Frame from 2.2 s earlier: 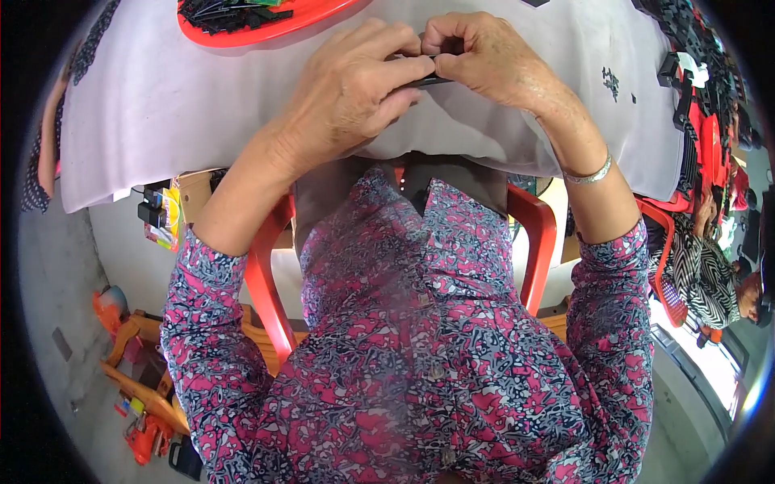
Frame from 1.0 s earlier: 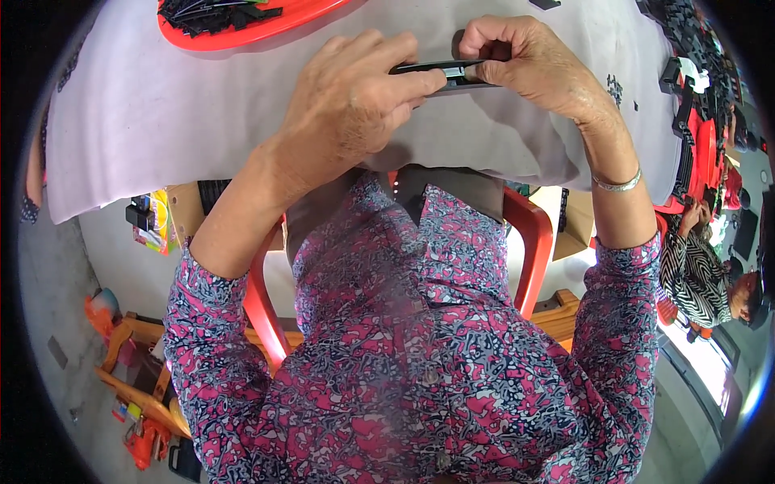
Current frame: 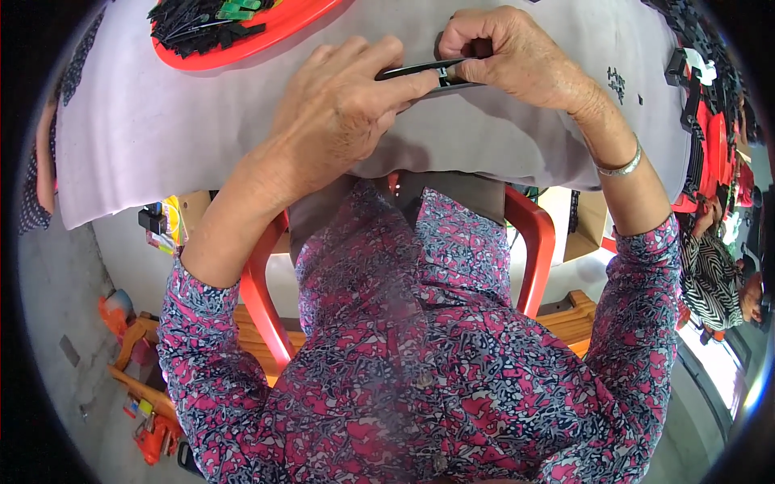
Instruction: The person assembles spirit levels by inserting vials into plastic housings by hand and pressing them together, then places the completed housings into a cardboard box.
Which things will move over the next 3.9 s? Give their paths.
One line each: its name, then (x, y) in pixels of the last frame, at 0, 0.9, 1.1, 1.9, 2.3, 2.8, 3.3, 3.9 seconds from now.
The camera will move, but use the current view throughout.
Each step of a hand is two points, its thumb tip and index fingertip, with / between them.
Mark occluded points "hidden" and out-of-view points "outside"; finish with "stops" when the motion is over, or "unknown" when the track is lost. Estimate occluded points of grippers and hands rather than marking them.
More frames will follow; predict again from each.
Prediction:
black plastic spirit level housing: (436, 76) (435, 76) (438, 78) (433, 78) (424, 86) (427, 89) (435, 81) (430, 81)
left hand: (390, 101)/(429, 80) (390, 102)/(429, 85) (393, 102)/(427, 88) (397, 102)/(422, 89) (382, 111)/(421, 93) (383, 116)/(425, 91) (387, 108)/(430, 87) (382, 109)/(426, 86)
right hand: (461, 70)/(460, 64) (458, 69)/(465, 68) (460, 69)/(467, 70) (456, 73)/(465, 72) (447, 76)/(460, 73) (454, 76)/(459, 73) (461, 74)/(456, 75) (445, 76)/(445, 74)

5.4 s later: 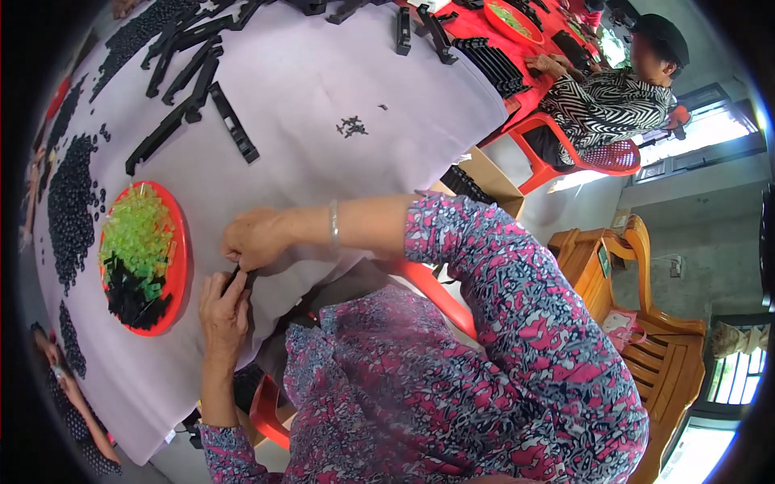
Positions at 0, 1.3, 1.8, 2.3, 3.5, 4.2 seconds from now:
black plastic spirit level housing: (235, 273) (250, 248) stops
left hand: (241, 296)/(241, 272) (244, 278)/(242, 258) (243, 286)/(239, 262) (244, 285)/(240, 260) (241, 283)/(237, 262) (241, 278)/(237, 254)
right hand: (246, 268)/(247, 261) (217, 235)/(208, 247) (303, 203)/(278, 217) (302, 186)/(291, 191) (431, 253)/(409, 281) (272, 173)/(263, 193)

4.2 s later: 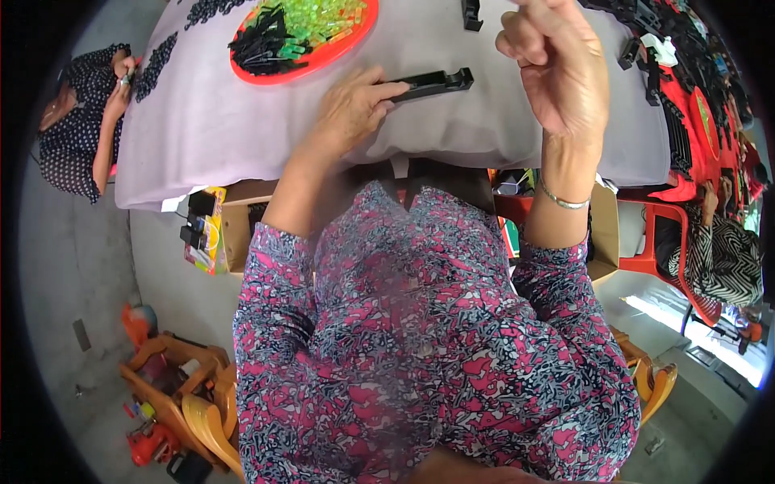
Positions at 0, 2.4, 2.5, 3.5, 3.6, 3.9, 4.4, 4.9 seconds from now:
black plastic spirit level housing: (418, 86) (429, 100) (428, 98) (427, 96) (426, 96) (409, 104) (381, 108) (386, 110)
left hand: (387, 102)/(404, 81) (400, 121)/(422, 105) (400, 120)/(422, 104) (404, 116)/(421, 98) (403, 117)/(418, 97) (385, 125)/(384, 93) (387, 125)/(380, 98) (386, 132)/(381, 103)
right hand: (561, 11)/(545, 13) (447, 102)/(446, 101) (447, 100)/(445, 99) (441, 113)/(433, 102) (440, 116)/(435, 105) (465, 108)/(459, 98) (408, 123)/(408, 109) (403, 128)/(405, 108)

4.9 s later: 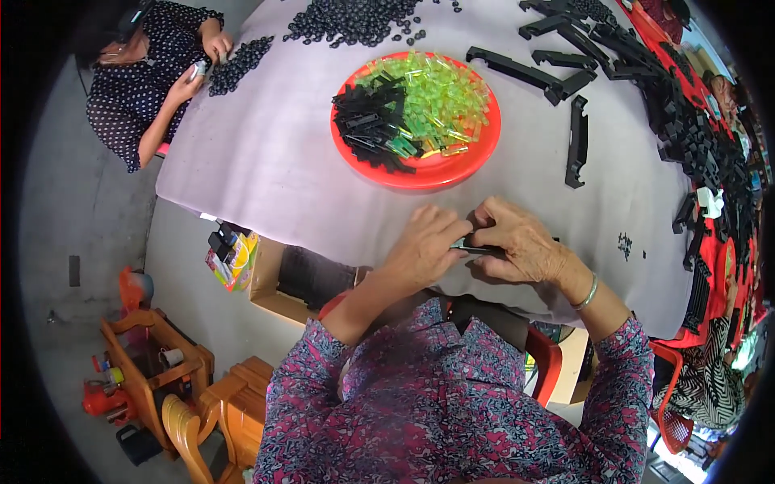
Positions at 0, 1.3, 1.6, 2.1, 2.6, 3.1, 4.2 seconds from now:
black plastic spirit level housing: (475, 247) (289, 161) (280, 155) (271, 144) (260, 144) (265, 158) (265, 158)
black plastic spirit level housing: (578, 142) (578, 142) (578, 142) (578, 142) (578, 142) (571, 130) (477, 206)
left hand: (461, 255)/(468, 231) (280, 195)/(261, 186) (276, 183)/(257, 176) (271, 169)/(253, 161) (261, 168)/(241, 163) (302, 179)/(274, 161) (445, 211)/(391, 152)
right hand: (482, 264)/(489, 246) (627, 194)/(583, 163) (624, 214)/(564, 164) (545, 158)/(507, 139) (530, 158)/(536, 151) (553, 149)/(570, 146) (513, 245)/(524, 230)

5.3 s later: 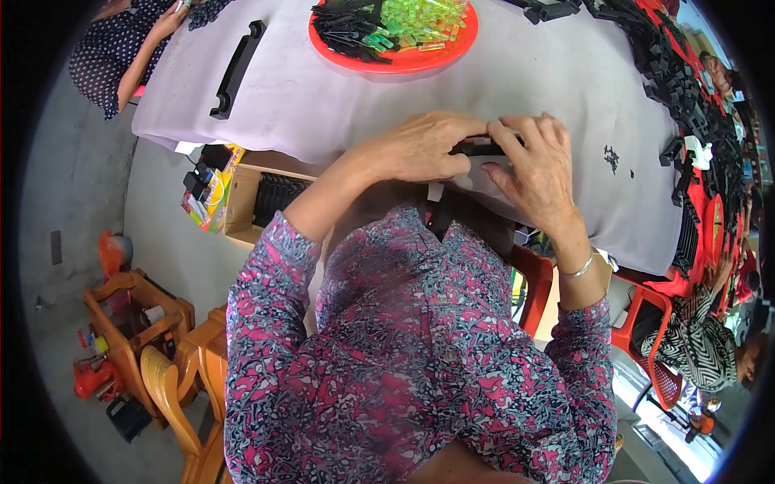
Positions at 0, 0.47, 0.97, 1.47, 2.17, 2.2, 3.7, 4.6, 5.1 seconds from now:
black plastic spirit level housing: (480, 148) (456, 109) (435, 99) (466, 102) (470, 110) (469, 110) (460, 110) (477, 109) (486, 112)
green level vial: hidden hidden (434, 52) (454, 78) (487, 128) (487, 127) (486, 127) (482, 123) (477, 124)
left hand: (463, 158)/(483, 127) (459, 138)/(473, 118) (466, 142)/(479, 116) (469, 137)/(485, 114) (463, 144)/(472, 115) (464, 144)/(472, 115) (464, 141)/(474, 112) (461, 138)/(470, 110) (459, 137)/(468, 108)
right hand: (500, 160)/(497, 124) (503, 139)/(505, 118) (444, 47)/(439, 41) (497, 57)/(496, 55) (502, 137)/(498, 126) (503, 136)/(499, 125) (503, 131)/(502, 125) (488, 155)/(493, 128) (489, 162)/(489, 127)

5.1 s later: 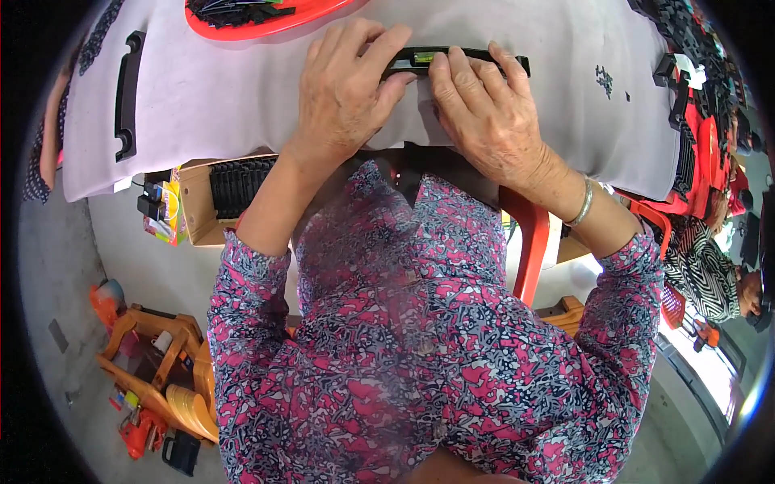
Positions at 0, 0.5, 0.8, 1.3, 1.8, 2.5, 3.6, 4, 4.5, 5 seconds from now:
left hand: (404, 77)/(407, 40) (411, 74)/(425, 55) (400, 77)/(420, 57) (401, 76)/(420, 59) (403, 75)/(423, 59) (404, 76)/(415, 61) (402, 79)/(404, 68) (404, 78)/(432, 58) stops
right hand: (449, 102)/(441, 58) (442, 101)/(439, 61) (457, 106)/(449, 68) (468, 88)/(454, 56) (458, 88)/(441, 61) (442, 86)/(425, 60) (468, 49)/(463, 41) (461, 53)/(465, 51) (439, 52)/(440, 46) (445, 56)/(446, 54)

